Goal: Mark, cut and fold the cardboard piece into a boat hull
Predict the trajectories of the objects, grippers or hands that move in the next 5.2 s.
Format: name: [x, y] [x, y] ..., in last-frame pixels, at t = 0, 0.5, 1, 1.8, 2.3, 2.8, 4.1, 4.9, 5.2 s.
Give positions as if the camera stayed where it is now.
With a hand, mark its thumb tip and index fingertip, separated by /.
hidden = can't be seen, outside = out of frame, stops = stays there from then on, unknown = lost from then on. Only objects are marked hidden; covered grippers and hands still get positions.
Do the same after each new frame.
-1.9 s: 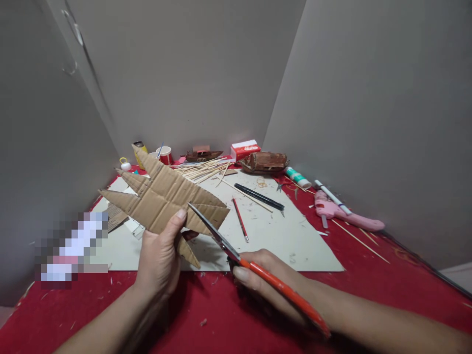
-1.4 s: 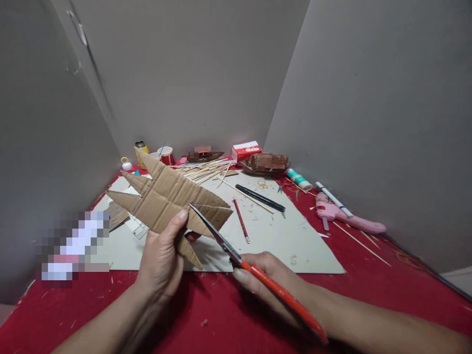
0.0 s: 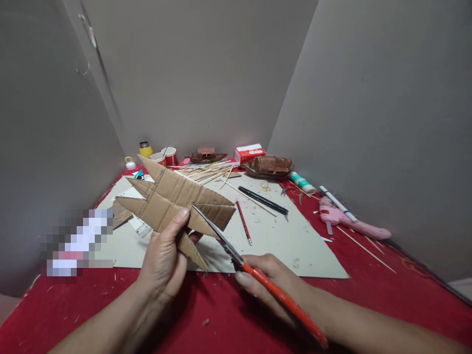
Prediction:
spiked cardboard hull piece: [173, 201] [175, 204] [175, 203] [152, 186] [144, 179] [164, 190] [175, 195] stops
scissors with orange and green handles: [240, 263] [241, 263] [240, 260] [246, 267] [268, 264] [255, 264] [255, 263] [255, 265] [255, 267]
left hand: [187, 210]/[184, 200] [186, 213]/[185, 206] [185, 210]/[184, 201] [160, 194]/[159, 190] [164, 191]/[155, 179] [178, 206]/[171, 193] [188, 210]/[180, 187] [184, 211]/[179, 192] [184, 213]/[179, 193]
right hand: [233, 274]/[254, 291] [230, 283]/[248, 289] [233, 275]/[251, 284] [245, 296]/[264, 292] [275, 287]/[279, 291] [254, 286]/[279, 291] [254, 270]/[282, 296] [258, 282]/[287, 295] [259, 276]/[290, 309]

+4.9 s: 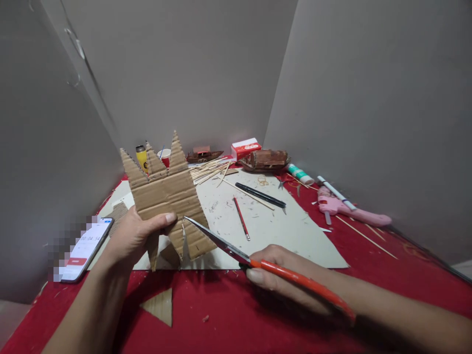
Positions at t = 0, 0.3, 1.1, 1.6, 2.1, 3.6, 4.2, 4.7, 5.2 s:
spiked cardboard hull piece: [164, 199] [165, 199] [168, 198] [173, 199] [171, 199] [163, 199] [169, 200] [173, 206] [175, 206]
left hand: [177, 213]/[172, 194] [176, 215]/[172, 196] [178, 210]/[173, 188] [183, 214]/[181, 193] [181, 216]/[177, 195] [180, 205]/[172, 196] [183, 208]/[178, 206] stops
right hand: [248, 277]/[281, 288] [250, 271]/[283, 302] [249, 272]/[268, 287] [245, 267]/[270, 288] [244, 273]/[275, 290] [239, 270]/[261, 285] [237, 265]/[261, 281] [236, 272]/[257, 281] [235, 272]/[249, 284]

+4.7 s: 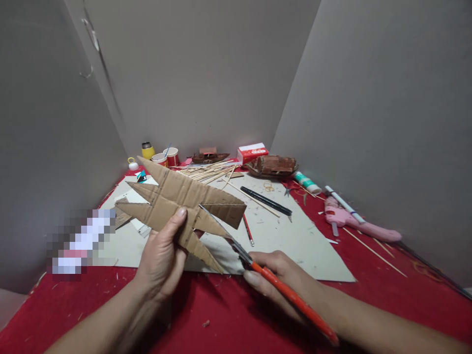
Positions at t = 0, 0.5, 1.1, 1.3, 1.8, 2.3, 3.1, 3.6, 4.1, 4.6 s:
spiked cardboard hull piece: [179, 205] [182, 204] [175, 235] [173, 252] [174, 261] [161, 238] [202, 274] [179, 232] [176, 218] [161, 192]
scissors with orange and green handles: [249, 262] [249, 265] [257, 268] [253, 276] [256, 265] [269, 220] [266, 216] [383, 165] [309, 195] [270, 211]
triangular cardboard offcut: hidden hidden hidden hidden hidden hidden [237, 234] [311, 181] hidden hidden
left hand: [185, 210]/[183, 200] [185, 212]/[183, 202] [176, 220]/[168, 180] [178, 239]/[174, 219] [180, 251]/[162, 246] [168, 221]/[153, 224] [212, 269]/[192, 268] [173, 211]/[178, 212] [166, 197]/[172, 193] [144, 177]/[151, 174]
right hand: [241, 277]/[261, 288] [241, 277]/[253, 290] [251, 284]/[276, 295] [250, 298]/[272, 298] [254, 284]/[276, 281] [266, 239]/[280, 235] [224, 246]/[240, 235] [308, 184]/[329, 184] unknown

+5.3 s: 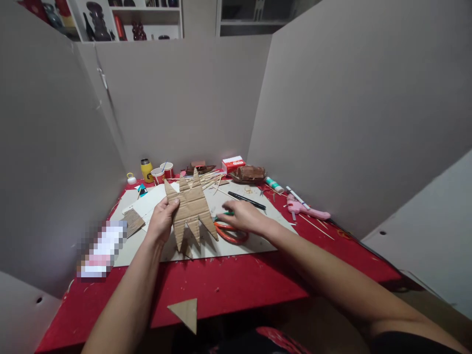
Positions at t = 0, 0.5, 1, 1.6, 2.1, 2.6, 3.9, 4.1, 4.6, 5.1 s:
spiked cardboard hull piece: [192, 206] [199, 212] [213, 224] [197, 235] [211, 228] [214, 228] [215, 231] stops
scissors with orange and green handles: [223, 220] [233, 223] [246, 226] [217, 221] [226, 197] stops
left hand: [184, 200]/[182, 195] [199, 204]/[196, 203] [169, 190]/[165, 189] [181, 223]/[178, 224] [198, 217]/[194, 219] [204, 210]/[198, 220] [206, 220]/[201, 220] [204, 220]/[202, 220] [207, 221]/[203, 223] [207, 221]/[205, 227]
right hand: [217, 215]/[216, 209] [198, 208]/[194, 206] [215, 216]/[213, 220] [230, 230]/[222, 222] [226, 199]/[221, 197] [217, 218]/[219, 221] [216, 221]/[220, 221] [218, 221]/[219, 222] [214, 222]/[217, 221] [219, 221]/[220, 223]

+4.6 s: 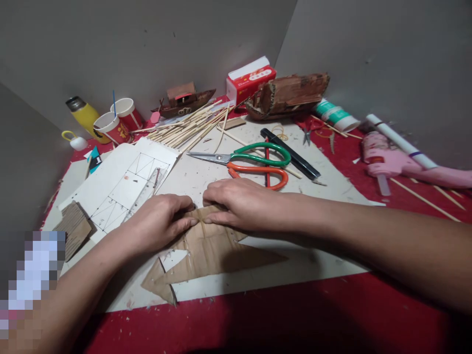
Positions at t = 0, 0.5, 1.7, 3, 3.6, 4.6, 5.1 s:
spiked cardboard hull piece: [209, 243] [213, 250] [216, 251] [232, 247] [237, 244] [234, 251] [227, 246]
left hand: [193, 220]/[186, 224] [192, 227]/[189, 237] [186, 234]/[188, 236] [213, 266]/[235, 243] [218, 263]/[234, 245] [226, 222]/[226, 228] [215, 317]/[228, 284]
right hand: [207, 219]/[212, 213] [215, 222]/[218, 226] [223, 225]/[219, 225] [236, 221]/[236, 224] [239, 217]/[237, 222] [237, 218]/[237, 227] unknown

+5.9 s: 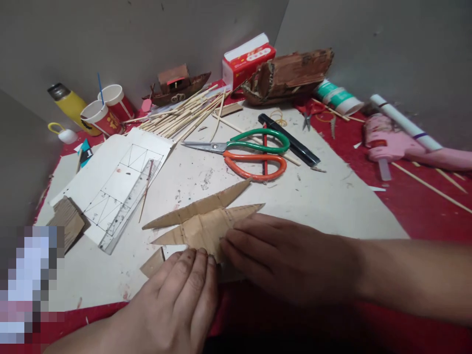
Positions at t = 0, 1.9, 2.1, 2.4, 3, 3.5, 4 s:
spiked cardboard hull piece: [205, 228] [204, 228] [204, 224] [202, 227] [202, 225] [202, 221] [186, 200]
left hand: [200, 303]/[216, 269] [194, 257]/[202, 260] [195, 250]/[194, 257] [186, 259]/[191, 242] [182, 257]/[191, 251] [164, 246]/[173, 227] [122, 235]/[127, 176]
right hand: [240, 261]/[227, 259] [235, 243]/[221, 255] [226, 238]/[217, 252] [228, 238]/[225, 254] [240, 239]/[234, 230] [235, 230]/[209, 189] [227, 221]/[211, 188]

